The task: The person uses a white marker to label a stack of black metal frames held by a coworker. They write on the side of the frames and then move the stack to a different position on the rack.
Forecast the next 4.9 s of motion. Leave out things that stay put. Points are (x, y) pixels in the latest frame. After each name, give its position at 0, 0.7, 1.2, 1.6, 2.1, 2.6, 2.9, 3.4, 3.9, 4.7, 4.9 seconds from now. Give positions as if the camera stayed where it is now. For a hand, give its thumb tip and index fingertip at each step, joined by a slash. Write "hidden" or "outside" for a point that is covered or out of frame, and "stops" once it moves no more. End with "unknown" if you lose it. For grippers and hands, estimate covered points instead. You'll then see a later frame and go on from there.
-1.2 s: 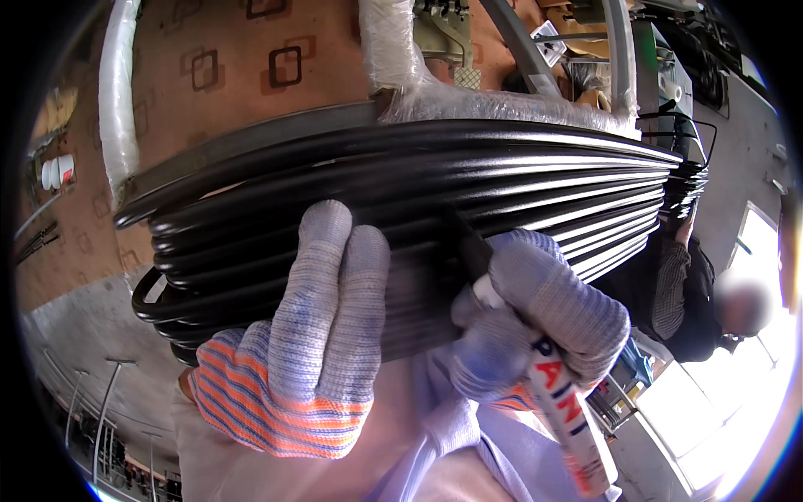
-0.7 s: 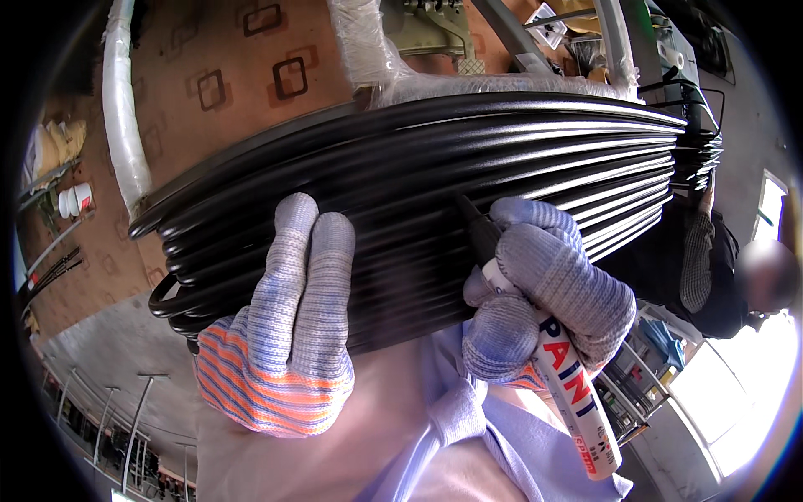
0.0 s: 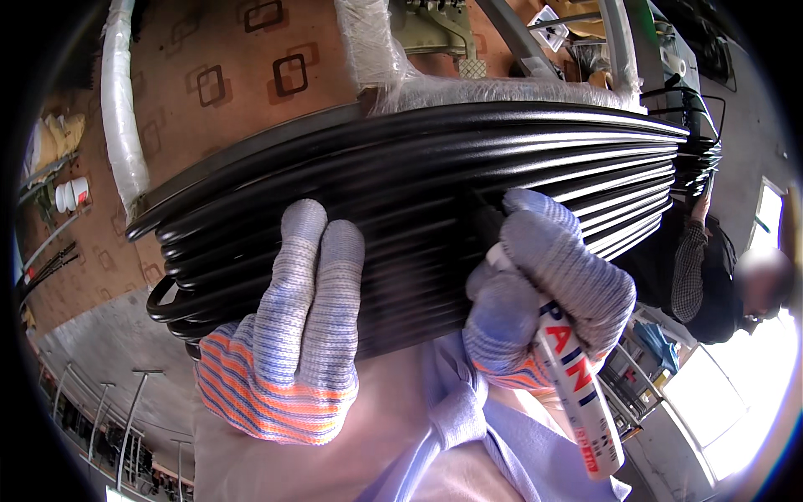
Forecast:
white paint marker: (555, 336) (484, 386) (498, 382) (498, 362) (493, 359) (480, 381) (437, 382) (435, 373) (563, 384) (640, 375) (641, 392)
small white marker cap: hidden hidden hidden hidden hidden hidden hidden hidden hidden (526, 379) (581, 333)
left hand: (459, 292)/(435, 210) (412, 294)/(374, 235) (409, 282)/(378, 239) (413, 288)/(391, 246) (387, 295)/(369, 256) (415, 293)/(390, 247) (413, 300)/(391, 253) (411, 308)/(401, 263) (358, 421)/(361, 359) (525, 389)/(539, 300) (603, 341)/(638, 239)
right hand: (422, 281)/(465, 248) (378, 339)/(413, 280) (375, 333)/(401, 289) (391, 330)/(421, 291) (383, 318)/(411, 271) (360, 340)/(365, 316) (336, 314)/(346, 283) (340, 316)/(361, 241) (495, 391)/(513, 321) (622, 382)/(642, 331) (623, 406)/(630, 372)

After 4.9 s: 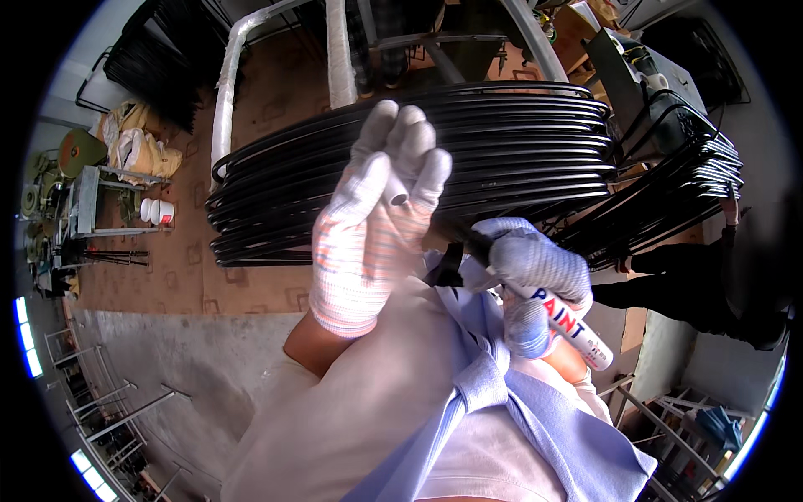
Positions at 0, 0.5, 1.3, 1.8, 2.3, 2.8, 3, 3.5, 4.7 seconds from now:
white paint marker: (545, 299) (654, 286) (631, 330) (641, 346) (641, 293) (632, 312) (664, 282) (590, 82) hidden
small white marker cap: (394, 190) (527, 206) (574, 297) hidden hidden hidden (678, 241) (574, 60) hidden
left hand: (369, 158)/(391, 110) (543, 217)/(531, 105) (573, 328)/(598, 281) (604, 356)/(625, 332) (642, 263)/(635, 267) (659, 257)/(638, 270) (683, 216)/(680, 215) (645, 166)/(643, 160) (541, 327)/(554, 310)
right hand: (508, 311)/(495, 253) (648, 280)/(632, 231) (644, 328)/(610, 304) (662, 332)/(639, 327) (662, 316)/(650, 303) (641, 328)/(620, 326) (671, 302)/(646, 293) (603, 88)/(598, 86) (728, 311)/(739, 271)

